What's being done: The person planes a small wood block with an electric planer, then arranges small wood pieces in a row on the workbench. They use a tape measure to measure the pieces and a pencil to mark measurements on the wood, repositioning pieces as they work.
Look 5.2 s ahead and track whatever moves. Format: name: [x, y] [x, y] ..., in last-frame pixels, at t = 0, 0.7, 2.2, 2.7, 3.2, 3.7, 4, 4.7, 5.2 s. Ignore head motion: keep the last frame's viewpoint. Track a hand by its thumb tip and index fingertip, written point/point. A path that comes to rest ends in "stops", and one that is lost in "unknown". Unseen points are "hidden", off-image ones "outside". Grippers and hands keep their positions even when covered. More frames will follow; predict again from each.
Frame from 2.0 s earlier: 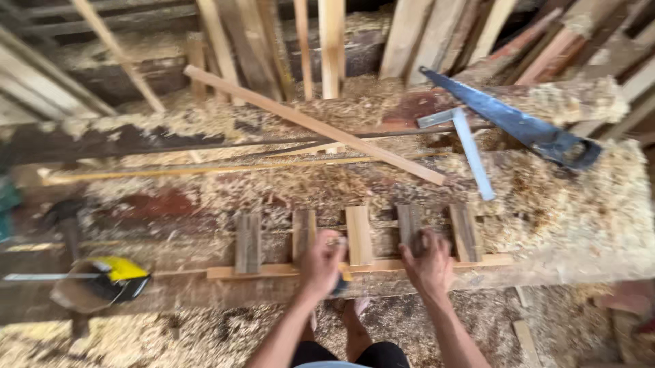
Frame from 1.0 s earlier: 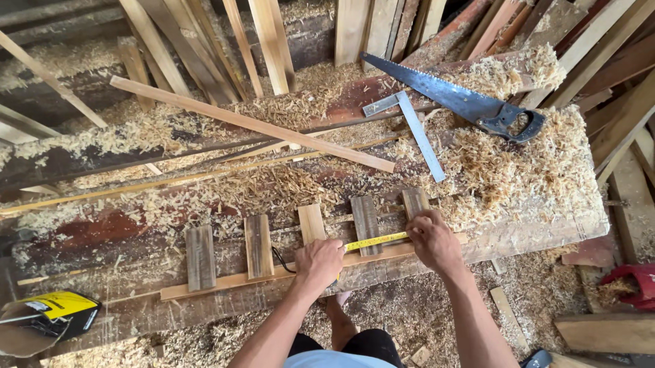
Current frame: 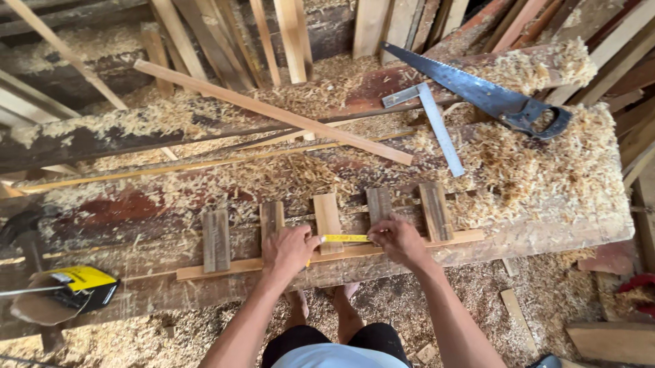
yellow and black tape measure: [307, 254] [317, 257] [283, 267] [300, 263] [311, 260] [298, 250] [269, 252] [276, 250] [219, 256]
left hand: [321, 238]/[308, 243] [327, 242]/[315, 254] [291, 242]/[291, 248] [313, 240]/[312, 250] [324, 242]/[319, 247] [303, 243]/[298, 245] [276, 253]/[272, 255] [281, 243]/[269, 256] [227, 251]/[212, 260]
right hand: [372, 237]/[373, 237] [376, 230]/[376, 231] [344, 237]/[348, 226] [374, 228]/[371, 218] [370, 230]/[373, 232] [355, 232]/[355, 233] [326, 232]/[325, 236] [330, 231]/[327, 234] [275, 241]/[275, 243]

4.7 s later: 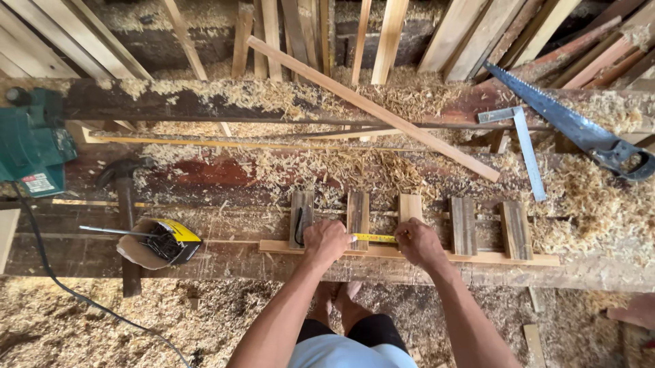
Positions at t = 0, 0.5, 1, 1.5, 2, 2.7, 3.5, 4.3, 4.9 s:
yellow and black tape measure: [344, 241] [288, 236] [294, 239] [295, 240] [292, 241] [293, 240] [293, 241] [306, 240] [332, 245]
left hand: [349, 235]/[337, 245] [297, 233]/[281, 239] [300, 237]/[291, 243] [300, 236]/[288, 242] [299, 236]/[289, 242] [300, 238]/[290, 241] [300, 237]/[287, 244] [315, 235]/[307, 243] [349, 236]/[331, 244]
right hand: [399, 232]/[394, 234] [346, 232]/[343, 234] [351, 234]/[349, 236] [370, 225]/[375, 220] [369, 226]/[374, 219] [368, 226]/[373, 218] [370, 227]/[374, 218] [418, 218]/[427, 213] [414, 228]/[419, 226]

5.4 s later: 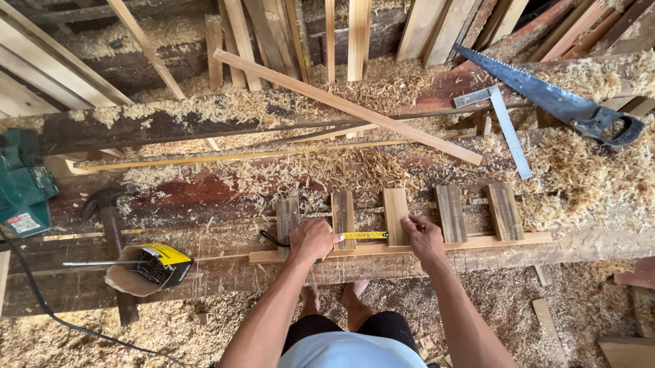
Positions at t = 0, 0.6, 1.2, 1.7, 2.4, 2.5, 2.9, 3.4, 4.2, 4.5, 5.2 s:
yellow and black tape measure: [324, 248] [336, 247] [368, 250] [369, 250] [365, 250] [360, 250] [404, 244] [411, 246] [417, 247] [389, 242] [244, 227]
left hand: [339, 238]/[325, 248] [351, 231]/[345, 243] [383, 235]/[367, 244] [385, 237]/[371, 247] [379, 235]/[369, 245] [375, 233]/[364, 245] [420, 229]/[410, 236] [426, 232]/[414, 239] [431, 233]/[415, 239] [397, 222]/[397, 234] [227, 192]/[231, 204]
right hand: [404, 219]/[407, 217] [451, 211]/[456, 210] [452, 224]/[451, 219] [453, 225]/[452, 219] [450, 220]/[450, 215] [452, 222]/[454, 219] [500, 226]/[503, 218] [494, 227]/[497, 218] [494, 226]/[499, 217] [513, 213]/[516, 207] [464, 215]/[458, 212]

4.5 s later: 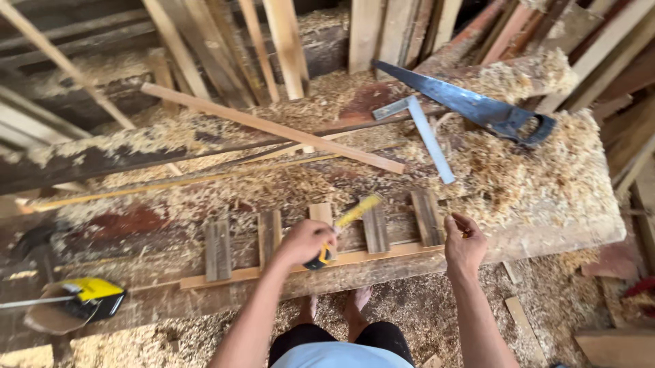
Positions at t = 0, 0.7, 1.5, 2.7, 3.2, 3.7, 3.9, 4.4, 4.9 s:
yellow and black tape measure: [320, 257] [181, 254] [164, 263] stops
short orange pencil: hidden hidden [417, 251] [453, 258] [453, 254] [452, 255] [452, 255] [453, 259] [401, 248]
left hand: [332, 236]/[333, 247] [162, 220]/[172, 232] [316, 235]/[314, 234] [411, 242]/[396, 222] [411, 242]/[404, 224] [408, 244]/[403, 230] [408, 244]/[403, 229] [369, 230]/[356, 214] [368, 248]/[356, 228]
right hand: [446, 217]/[450, 211] [396, 223]/[393, 220] [408, 243]/[398, 242] [443, 253]/[441, 246] [441, 253]/[439, 244] [438, 257]/[442, 244] [437, 258]/[442, 244] [449, 244]/[447, 246] [389, 247]/[388, 242]

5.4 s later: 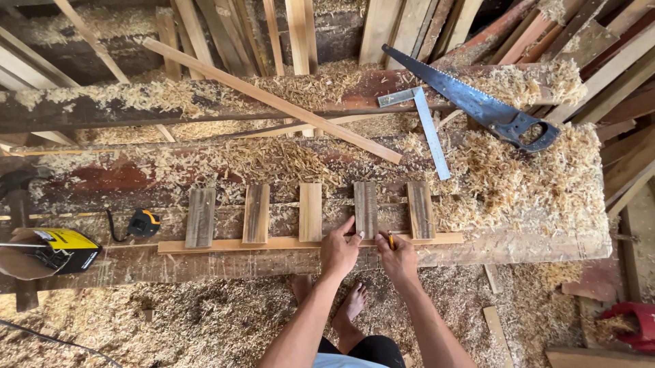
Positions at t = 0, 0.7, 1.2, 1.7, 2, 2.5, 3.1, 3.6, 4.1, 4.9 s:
yellow and black tape measure: [143, 223] [143, 223] [143, 223] [143, 223] [143, 223] [143, 223] [143, 223] [143, 222] [279, 235] [337, 231]
short orange pencil: [390, 240] [352, 244] [349, 241] [339, 241] [296, 241] [306, 241] [309, 242] [289, 236] [325, 234] [411, 230]
left hand: [359, 234]/[352, 215] [311, 226]/[295, 210] [318, 234]/[308, 215] [294, 230]/[288, 212] [261, 230]/[257, 216] [271, 230]/[260, 212] [264, 229]/[255, 215] [162, 219]/[145, 209] [293, 238]/[287, 227] [338, 239]/[322, 238]
right hand: [380, 237]/[377, 240] [347, 242]/[346, 231] [336, 239]/[335, 240] [327, 235]/[329, 226] [282, 242]/[287, 235] [293, 240]/[292, 240] [298, 235]/[297, 236] [278, 232]/[271, 225] [309, 241]/[312, 242] [411, 231]/[406, 225]

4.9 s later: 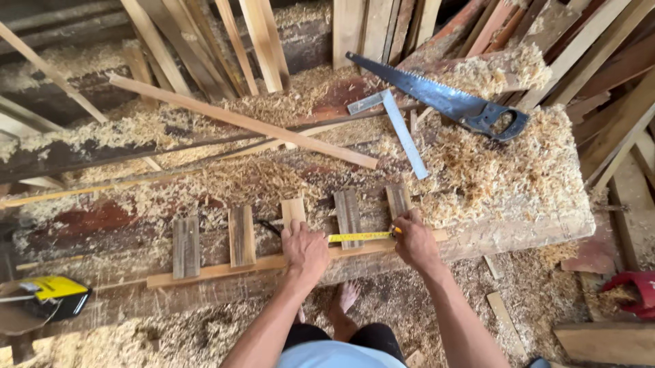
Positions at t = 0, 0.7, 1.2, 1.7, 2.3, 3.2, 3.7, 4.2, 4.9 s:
yellow and black tape measure: [322, 241] [319, 243] [300, 239] [300, 239] [299, 240] [290, 244] [287, 245] [275, 252] [267, 247]
short orange pencil: [397, 230] [400, 228] [384, 234] [387, 234] [387, 234] [381, 223] [385, 223] [350, 230] [357, 238]
left hand: [326, 248]/[311, 249] [331, 249]/[315, 250] [299, 240]/[300, 247] [299, 240]/[298, 239] [298, 241]/[299, 239] [291, 244]/[290, 251] [288, 245]/[288, 248] [273, 251]/[269, 260] [269, 248]/[271, 252]
right hand: [397, 231]/[392, 226] [397, 220]/[394, 216] [363, 239]/[366, 230] [363, 240]/[366, 230] [364, 240]/[365, 232] [361, 224]/[363, 225] [367, 221]/[369, 220] [341, 230]/[345, 227] [340, 230]/[341, 231]

